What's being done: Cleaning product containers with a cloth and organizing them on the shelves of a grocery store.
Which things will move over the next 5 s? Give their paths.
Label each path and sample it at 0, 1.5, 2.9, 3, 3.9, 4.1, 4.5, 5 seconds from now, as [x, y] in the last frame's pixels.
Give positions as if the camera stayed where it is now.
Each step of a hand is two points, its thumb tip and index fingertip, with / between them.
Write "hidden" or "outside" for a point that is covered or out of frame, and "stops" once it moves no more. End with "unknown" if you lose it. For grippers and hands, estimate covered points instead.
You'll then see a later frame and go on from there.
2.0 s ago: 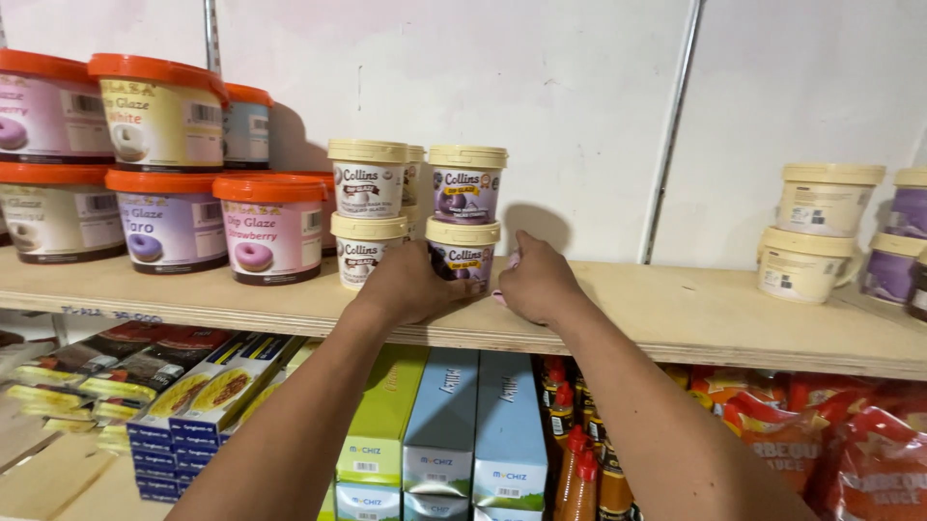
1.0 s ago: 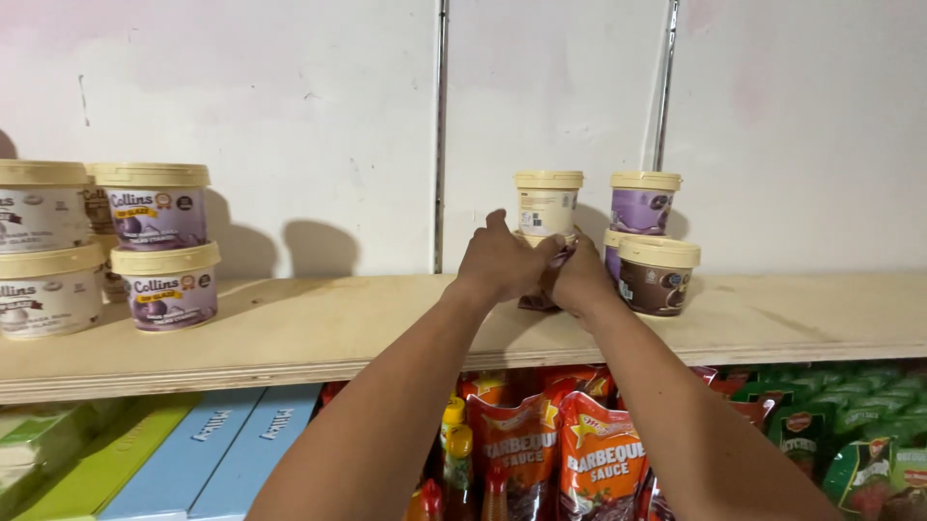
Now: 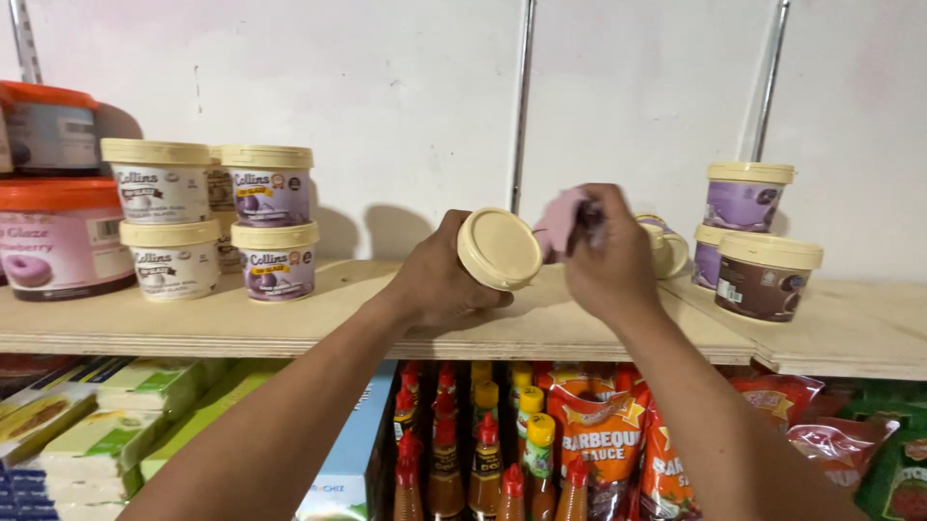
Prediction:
pink cloth: [568, 221] [441, 208] [461, 302] [441, 309] [295, 304] [292, 306] [312, 289] [318, 285]
white Collins glaze tub: [492, 253] [456, 254] [445, 238] [445, 245] [383, 244] [391, 247] [400, 254] [383, 252]
purple Collins glaze tub: [269, 185] [269, 185] [269, 185] [269, 185] [266, 174] [277, 176] [307, 178] [299, 173]
purple Collins glaze tub: [277, 262] [277, 262] [277, 262] [277, 262] [277, 254] [291, 251] [315, 241] [308, 237]
left hand: [510, 300]/[478, 227] [478, 294]/[457, 243] [453, 230]/[441, 244] [442, 240]/[416, 274] [291, 262]/[250, 259] [303, 252]/[267, 259] [327, 248]/[304, 250] [327, 264]/[296, 261]
right hand: [565, 230]/[569, 196] [459, 222]/[441, 203] [461, 226]/[482, 181] [446, 237]/[476, 195] [390, 246]/[409, 221] [401, 243]/[420, 222] [413, 257]/[432, 233] [403, 257]/[420, 223]

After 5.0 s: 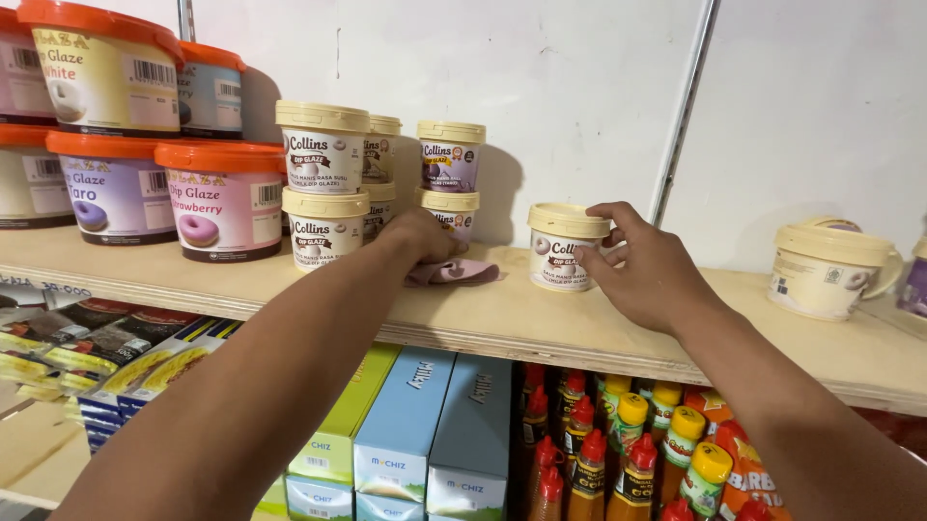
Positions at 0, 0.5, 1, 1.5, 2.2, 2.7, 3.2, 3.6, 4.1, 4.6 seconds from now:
pink cloth: [453, 271] [453, 272] [452, 272] [361, 341] [241, 371] [239, 369] [247, 360] [457, 380] [641, 334] [607, 254]
white Collins glaze tub: [565, 247] [561, 248] [561, 248] [507, 258] [420, 239] stops
white Collins glaze tub: [826, 271] [826, 271] [826, 271] [826, 271] [826, 271] [826, 271] [826, 271] [795, 265] [706, 264] [720, 246]
left hand: [466, 251]/[432, 245] [462, 250]/[435, 251] [459, 250]/[432, 251] [351, 312]/[343, 299] [318, 275]/[275, 271] [315, 276]/[268, 270] [320, 269]/[285, 273] [474, 245]/[465, 268] [718, 196]/[674, 170] [757, 196]/[733, 166]
right hand: [579, 253]/[593, 217] [575, 260]/[590, 217] [565, 267]/[588, 215] [508, 285]/[529, 225] [408, 267]/[456, 197] [405, 265]/[459, 196] [594, 299]/[620, 279] [750, 282]/[832, 215] [672, 320]/[736, 223] [679, 284]/[744, 231]

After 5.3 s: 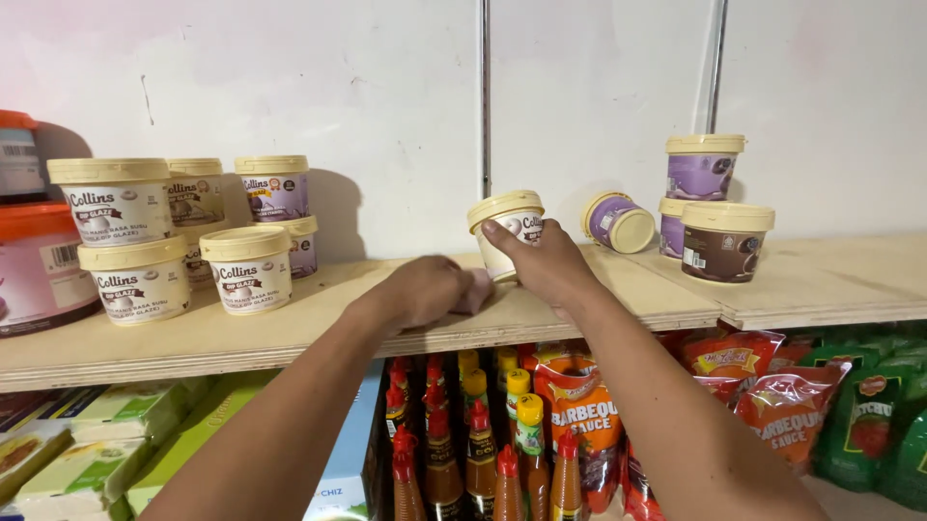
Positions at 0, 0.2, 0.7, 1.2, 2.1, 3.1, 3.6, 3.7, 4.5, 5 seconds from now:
pink cloth: [477, 289] [438, 228] [492, 166] [521, 185] [355, 307] [271, 318] stops
white Collins glaze tub: [508, 234] [497, 231] [518, 218] [516, 238] [479, 213] [213, 188] [219, 190] [219, 190] [221, 188] [230, 194]
left hand: [468, 257]/[446, 256] [437, 231]/[448, 262] [462, 169]/[472, 165] [491, 150]/[499, 130] [342, 242]/[328, 264] [241, 301]/[214, 306] [238, 299]/[212, 308] [238, 301]/[211, 309] [237, 297]/[208, 308] [225, 296]/[204, 308]
right hand: [483, 231]/[517, 239] [497, 224]/[495, 225] [494, 248]/[545, 194] [485, 248]/[531, 187] [449, 225]/[493, 190] [180, 188]/[254, 184] [220, 198]/[246, 199] [216, 197]/[250, 199] [206, 228]/[263, 219] [470, 291]/[495, 275]

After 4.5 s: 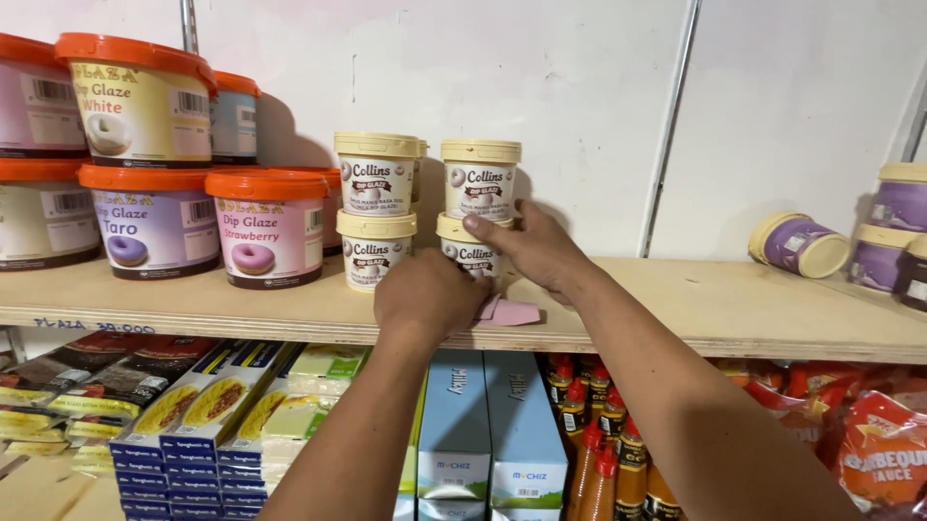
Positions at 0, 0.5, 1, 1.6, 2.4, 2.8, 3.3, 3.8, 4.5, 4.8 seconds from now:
pink cloth: [507, 311] [488, 310] [642, 314] [836, 319] [840, 327] [838, 322] [837, 320] [829, 301] [764, 165] [724, 158]
purple Collins glaze tub: [904, 195] [904, 195] [904, 195] [904, 195] [899, 202] [894, 190] [894, 130] [797, 193] [707, 227] [684, 238]
purple Collins glaze tub: [881, 259] [881, 259] [881, 259] [881, 259] [881, 266] [885, 256] [889, 212] [817, 269] [827, 268] [827, 268]
left hand: [492, 288]/[450, 295] [466, 285]/[433, 294] [632, 297]/[611, 308] [824, 279]/[795, 289] [838, 293]/[782, 303] [836, 289]/[784, 304] [833, 289]/[781, 301] [795, 273]/[762, 267] [794, 232]/[780, 188] [720, 170]/[709, 170]
right hand: [468, 217]/[487, 211] [689, 304]/[693, 289] outside outside [903, 243]/[878, 238] [904, 240]/[893, 222] [885, 190]/[882, 166] [805, 226]/[858, 209] [717, 246]/[748, 193] [696, 281]/[737, 211]

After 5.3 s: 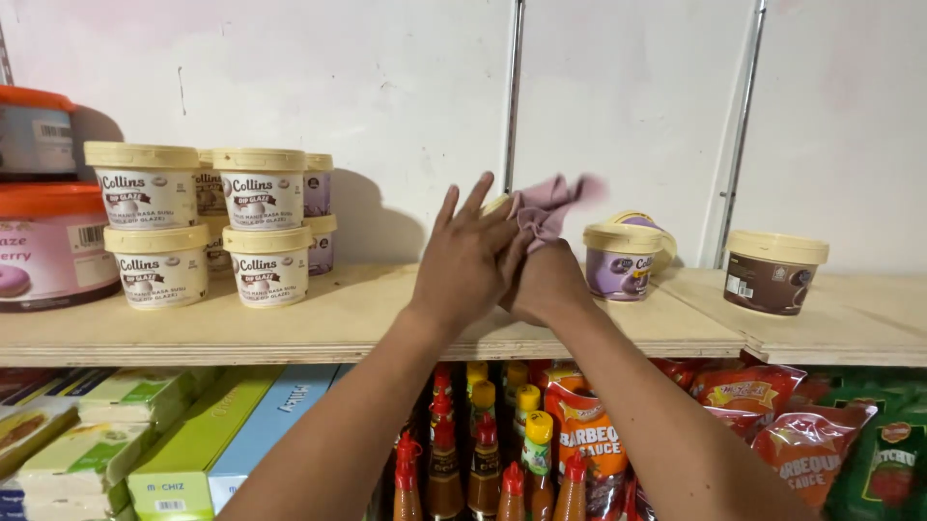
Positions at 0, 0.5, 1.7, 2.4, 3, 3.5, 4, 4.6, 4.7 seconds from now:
pink cloth: [550, 207] [450, 177] [522, 201] [263, 327] [260, 313] [263, 312] [267, 308] stops
purple Collins glaze tub: [510, 232] [515, 211] [500, 244] [451, 260] [370, 239] stops
left hand: [532, 242]/[535, 230] [456, 187]/[484, 183] [486, 200]/[494, 183] [290, 290]/[250, 289] [276, 287]/[238, 295] [273, 288]/[243, 295] [279, 283]/[245, 295] stops
right hand: [489, 268]/[503, 243] [484, 239]/[530, 212] [463, 266]/[493, 226] [441, 284]/[473, 228] [370, 251]/[394, 218] [381, 234]/[390, 212] stops

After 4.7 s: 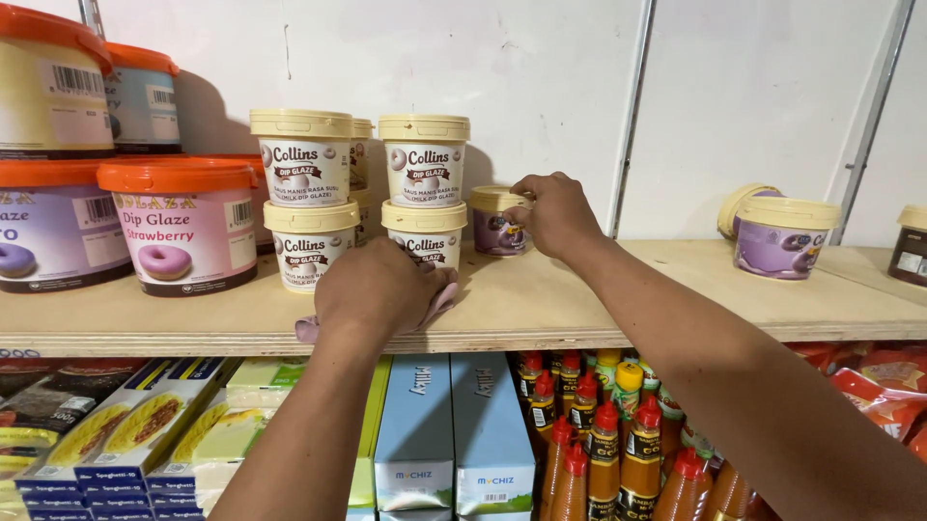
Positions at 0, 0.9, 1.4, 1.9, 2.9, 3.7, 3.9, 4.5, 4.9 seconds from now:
pink cloth: [435, 300] [440, 297] [436, 306] [547, 264] hidden [640, 214] [623, 217] [657, 280] [618, 172]
purple Collins glaze tub: [501, 220] [509, 222] [520, 226] [520, 226] [520, 226] [520, 226] [520, 226] [520, 226] hidden
purple Collins glaze tub: [782, 237] [782, 237] [782, 237] [767, 253] [671, 228] [659, 225] [642, 216] stops
left hand: [450, 275]/[404, 286] [456, 277]/[407, 285] [439, 255]/[377, 255] [537, 235]/[523, 221] [664, 199]/[636, 211] [714, 201]/[657, 214] [696, 191]/[649, 215] [686, 190]/[663, 213] [662, 169]/[597, 172]
right hand: [509, 217]/[519, 194] [514, 221]/[525, 196] [609, 211]/[653, 143] [751, 275]/[776, 235] [662, 275]/[718, 201] [655, 276]/[706, 192] [669, 260]/[715, 161] [688, 234]/[704, 178] [675, 234]/[687, 175]

